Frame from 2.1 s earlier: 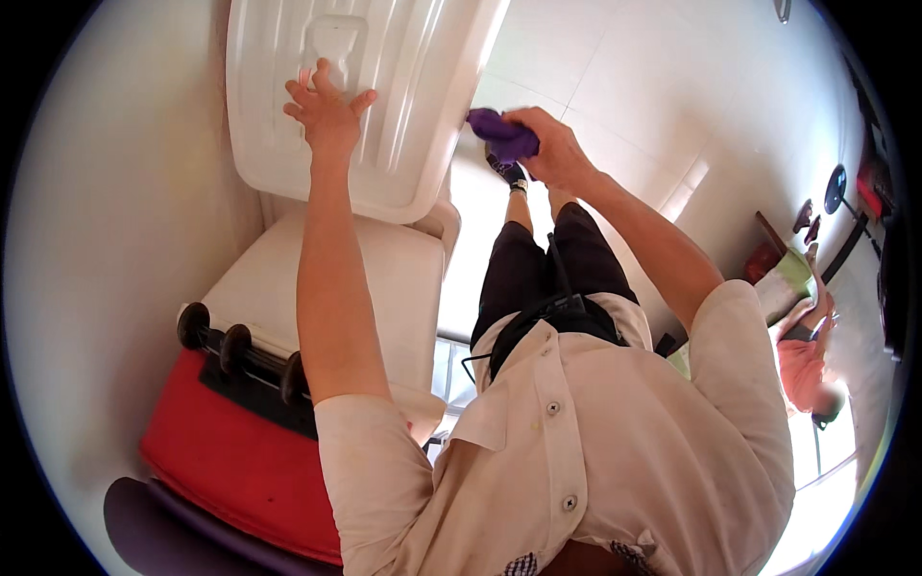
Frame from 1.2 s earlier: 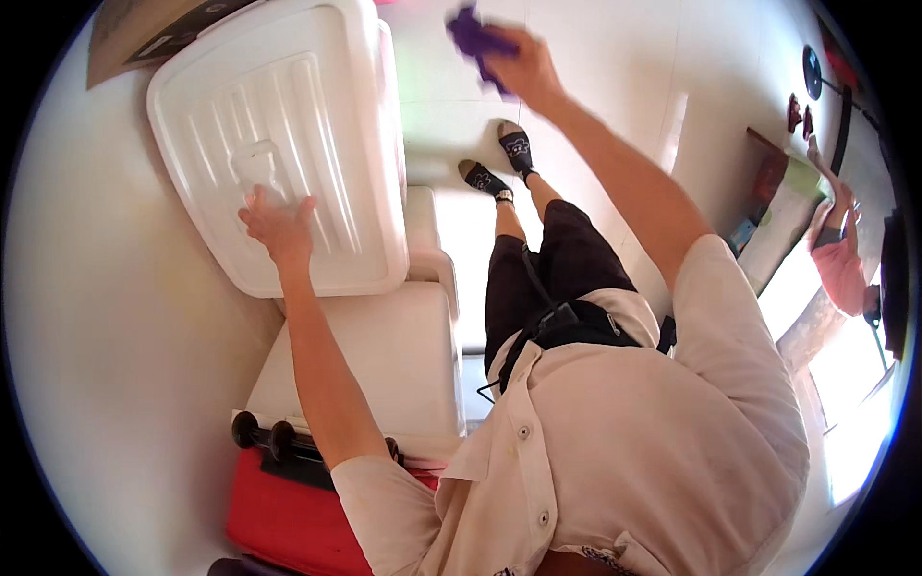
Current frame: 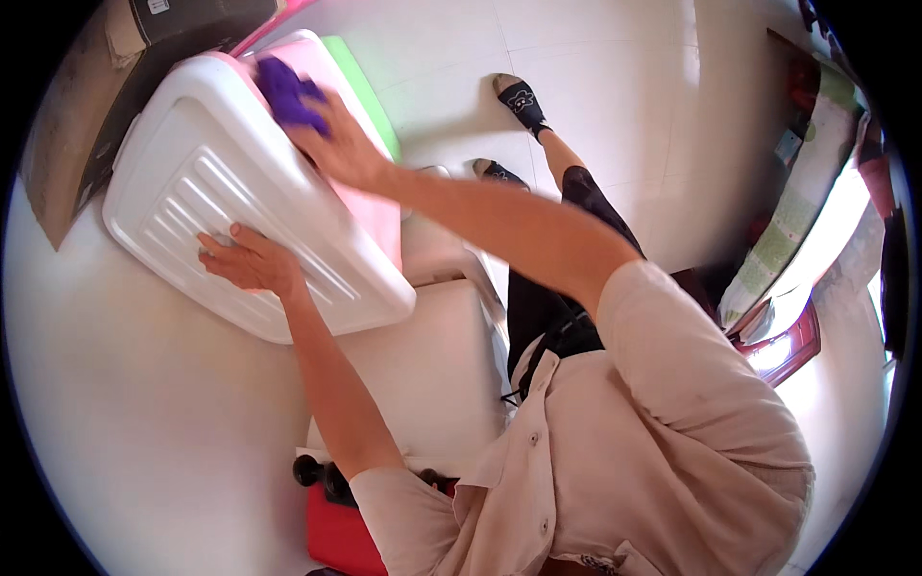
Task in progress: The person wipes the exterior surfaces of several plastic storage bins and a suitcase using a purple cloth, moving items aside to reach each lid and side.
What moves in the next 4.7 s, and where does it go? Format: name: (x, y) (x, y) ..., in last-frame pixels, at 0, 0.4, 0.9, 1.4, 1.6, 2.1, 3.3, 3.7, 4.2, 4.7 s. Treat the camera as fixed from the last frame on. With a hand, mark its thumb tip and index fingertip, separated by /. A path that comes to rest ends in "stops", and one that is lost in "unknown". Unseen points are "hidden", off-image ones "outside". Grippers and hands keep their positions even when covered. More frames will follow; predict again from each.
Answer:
purple cloth: (291, 95) (378, 217) (392, 228) (353, 127) (406, 239) (386, 130) (327, 305) (305, 318) (273, 254) (251, 219)
left hand: (229, 232)/(200, 246) (232, 244)/(203, 258) (233, 252)/(202, 266) (237, 231)/(205, 247) (236, 229)/(208, 241) (248, 219)/(209, 232) (312, 302)/(308, 298) (309, 300)/(303, 309) (281, 247)/(272, 253) (265, 224)/(254, 224)
right hand: (296, 155)/(290, 120) (360, 195)/(357, 183) (385, 192)/(377, 197) (362, 110)/(359, 108) (403, 206)/(395, 215) (395, 97)/(368, 114) (268, 294)/(274, 260) (222, 195)/(188, 195) (242, 175)/(198, 184) (257, 173)/(212, 175)

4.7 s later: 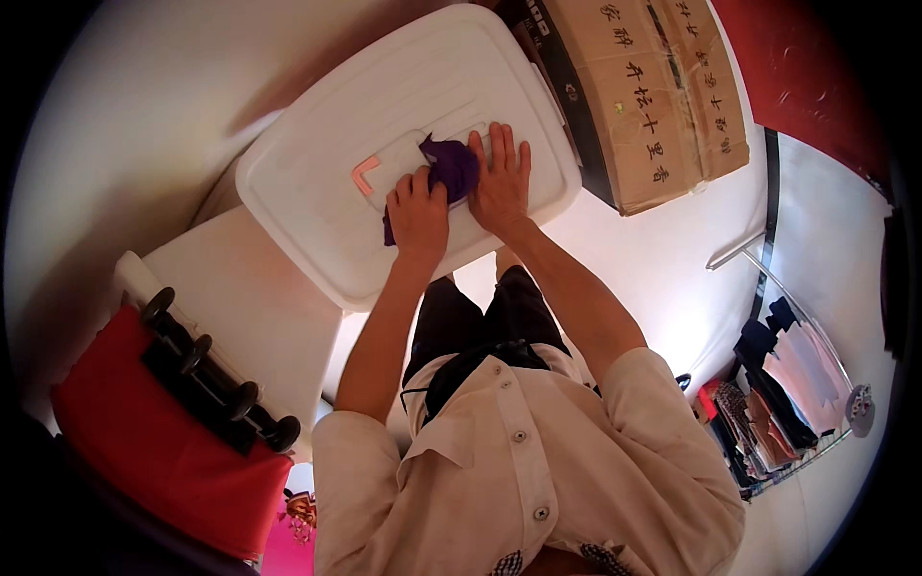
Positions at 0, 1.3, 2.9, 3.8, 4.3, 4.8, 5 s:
purple cloth: (438, 177) (415, 190) (419, 185) (325, 123) (353, 265) (303, 234) (262, 193)
left hand: (435, 193)/(434, 181) (406, 220)/(409, 202) (396, 211)/(402, 178) (326, 140)/(319, 115) (361, 286)/(339, 270) (292, 239)/(283, 229) (257, 194)/(253, 190)
right hand: (469, 176)/(476, 134) (466, 168)/(474, 130) (472, 165)/(476, 129) (478, 163)/(482, 128) stops

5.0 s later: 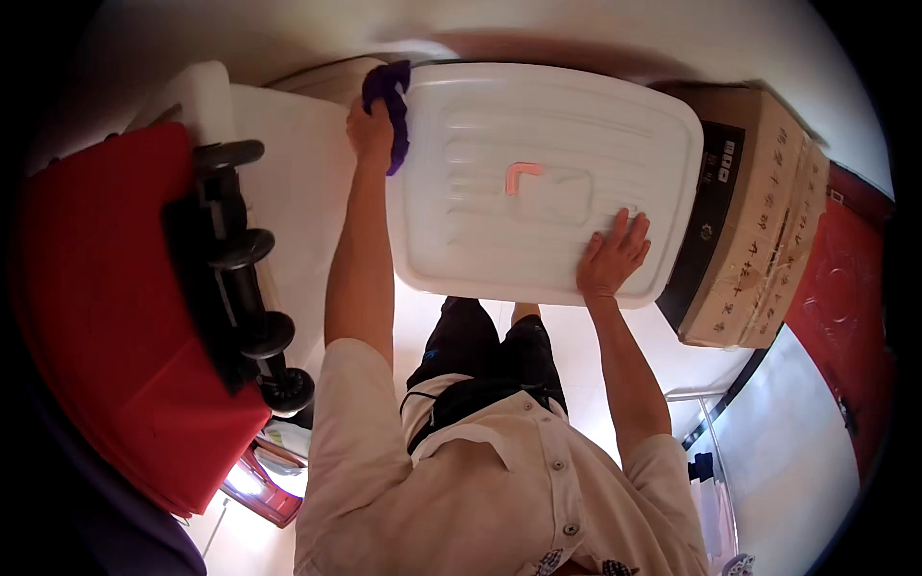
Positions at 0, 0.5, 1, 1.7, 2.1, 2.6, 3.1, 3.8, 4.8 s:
purple cloth: (389, 109) (442, 91) (517, 97) (532, 99) (440, 99) (648, 119) (638, 181) (651, 202) (660, 253)
left hand: (386, 107)/(380, 99) (414, 102)/(432, 77) (504, 102)/(518, 95) (521, 96)/(542, 93) (415, 90)/(433, 78) (647, 118)/(662, 116) (640, 194)/(653, 194) (589, 219)/(577, 170) (510, 238)/(507, 152)

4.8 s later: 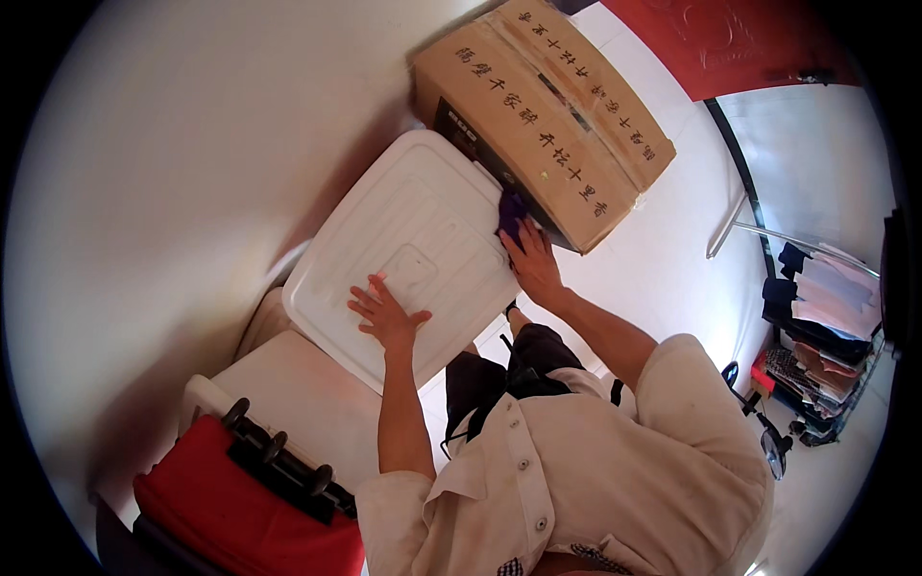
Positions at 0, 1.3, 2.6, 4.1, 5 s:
purple cloth: (511, 219) (467, 189) (609, 408) (729, 174) outside
left hand: (427, 317)/(369, 280) (438, 304)/(379, 267) (409, 290)/(367, 268) (629, 21)/(615, 19) outside
right hand: (512, 257)/(501, 230) (475, 208)/(448, 185) (612, 402)/(615, 390) (728, 174)/(723, 165) outside

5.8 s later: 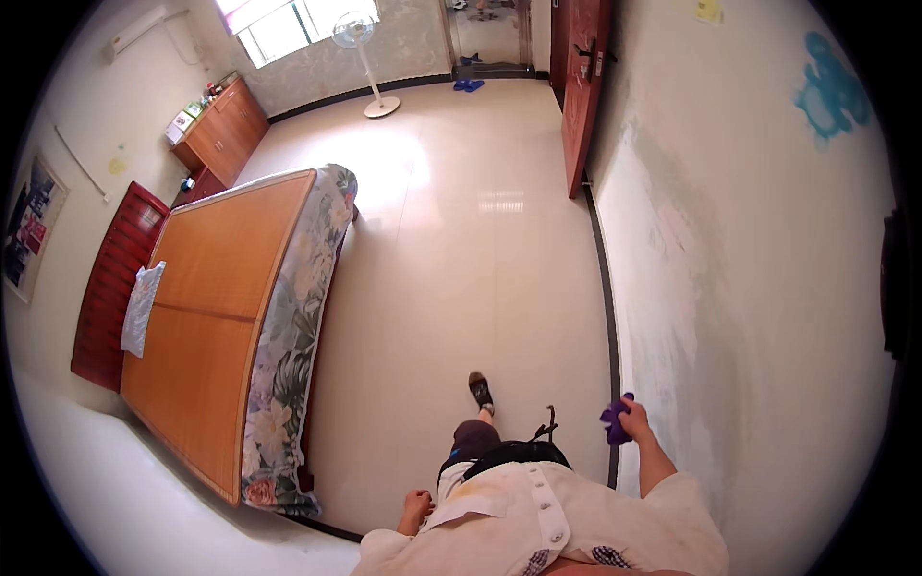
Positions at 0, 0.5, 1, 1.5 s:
purple cloth: (617, 420) (602, 299) (580, 207) (565, 162)
left hand: (427, 490)/(431, 490) (421, 279)/(423, 281) (441, 233)/(440, 241) (440, 127)/(440, 132)
right hand: (619, 417)/(619, 401) (592, 378)/(595, 377) (580, 201)/(579, 198) (561, 162)/(562, 163)

